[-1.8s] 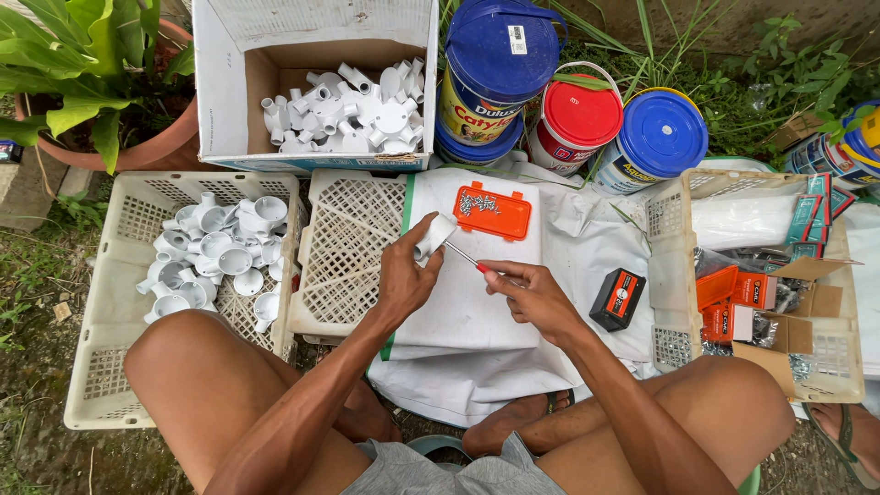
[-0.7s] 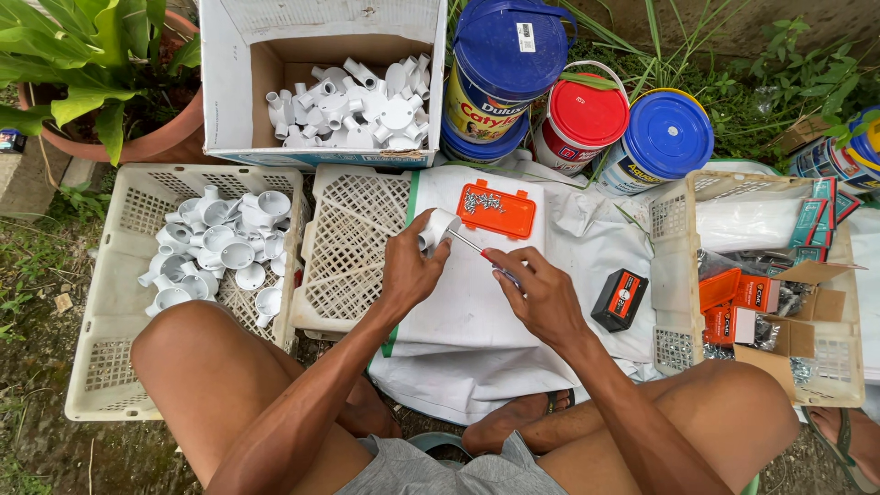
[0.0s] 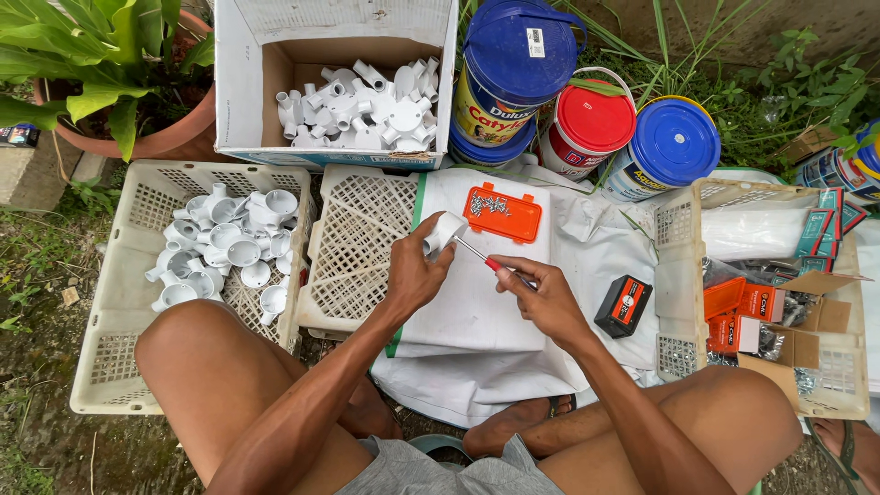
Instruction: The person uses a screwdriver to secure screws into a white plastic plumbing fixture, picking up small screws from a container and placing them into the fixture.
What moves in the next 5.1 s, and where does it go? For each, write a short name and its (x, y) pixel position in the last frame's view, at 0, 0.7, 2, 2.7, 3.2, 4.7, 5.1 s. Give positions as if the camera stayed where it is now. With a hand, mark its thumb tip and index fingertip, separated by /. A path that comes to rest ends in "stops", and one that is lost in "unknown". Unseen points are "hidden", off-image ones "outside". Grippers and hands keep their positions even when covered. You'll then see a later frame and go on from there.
red and blue handled screwdriver: (492, 263) (493, 267) (494, 267) (487, 263) (504, 263) (485, 271) (468, 277)
white plastic fixture with screwed lid: (444, 234) (443, 236) (442, 238) (439, 233) (369, 140) (403, 116) (403, 116)
left hand: (452, 247)/(443, 215) (451, 251)/(444, 218) (448, 253)/(442, 218) (448, 248)/(436, 218) (372, 139)/(339, 139) (221, 197)/(223, 201) (240, 304)/(243, 291)
right hand: (500, 272)/(491, 258) (497, 273)/(484, 259) (492, 271)/(476, 255) (492, 267)/(479, 253) (505, 275)/(496, 257) (490, 280)/(495, 260) (473, 261)/(473, 247)

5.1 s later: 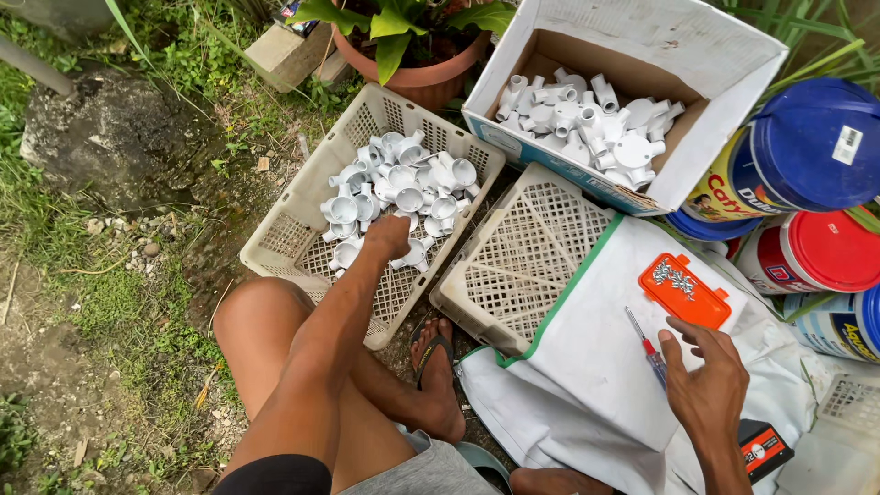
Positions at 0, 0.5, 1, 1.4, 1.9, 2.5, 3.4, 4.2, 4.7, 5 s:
red and blue handled screwdriver: (649, 346) (635, 328) (637, 334) (678, 348) (685, 356) (681, 350) (647, 315) (687, 353) (729, 366) (731, 363)
white plastic fixture body: (411, 254) (411, 254) (427, 205) (583, 264) (629, 317) stops
round white plastic lid: hidden hidden hidden hidden hidden hidden hidden (465, 198) (649, 301) (654, 311)
left hand: (399, 242)/(404, 231) (399, 256)/(420, 235) (438, 221)/(418, 188) (578, 288)/(595, 239) (637, 348)/(636, 298) (478, 197)/(475, 214) (417, 233)/(399, 215) (484, 209)/(456, 186) (653, 328)/(655, 277) (655, 335)/(652, 296)
right hand: (667, 336)/(670, 320) (620, 315)/(618, 307) (612, 320)/(607, 311) (666, 345)/(667, 329) (714, 390)/(711, 374) (661, 376)/(665, 368) (632, 297)/(636, 322) (712, 349)/(711, 367) (751, 382)/(737, 390) (740, 379)/(725, 384)

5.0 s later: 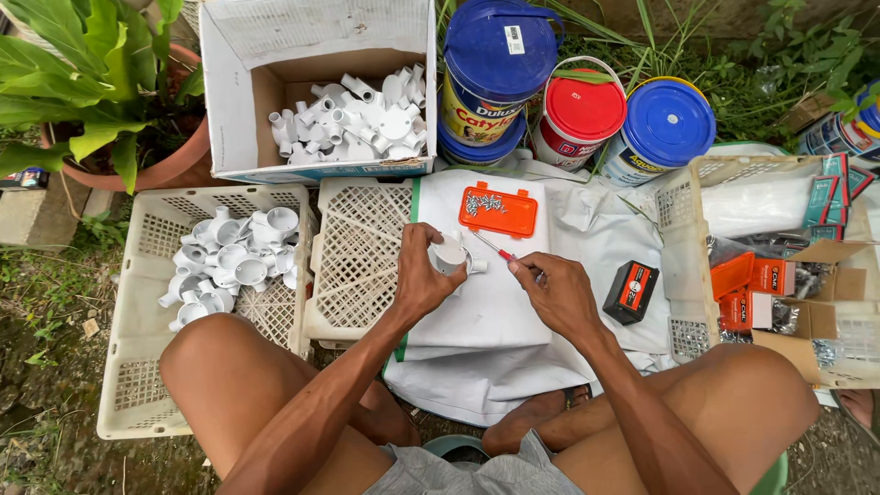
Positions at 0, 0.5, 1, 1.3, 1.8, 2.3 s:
right hand: (516, 264)/(514, 274) (500, 264)/(497, 271) (496, 271)/(494, 276) stops

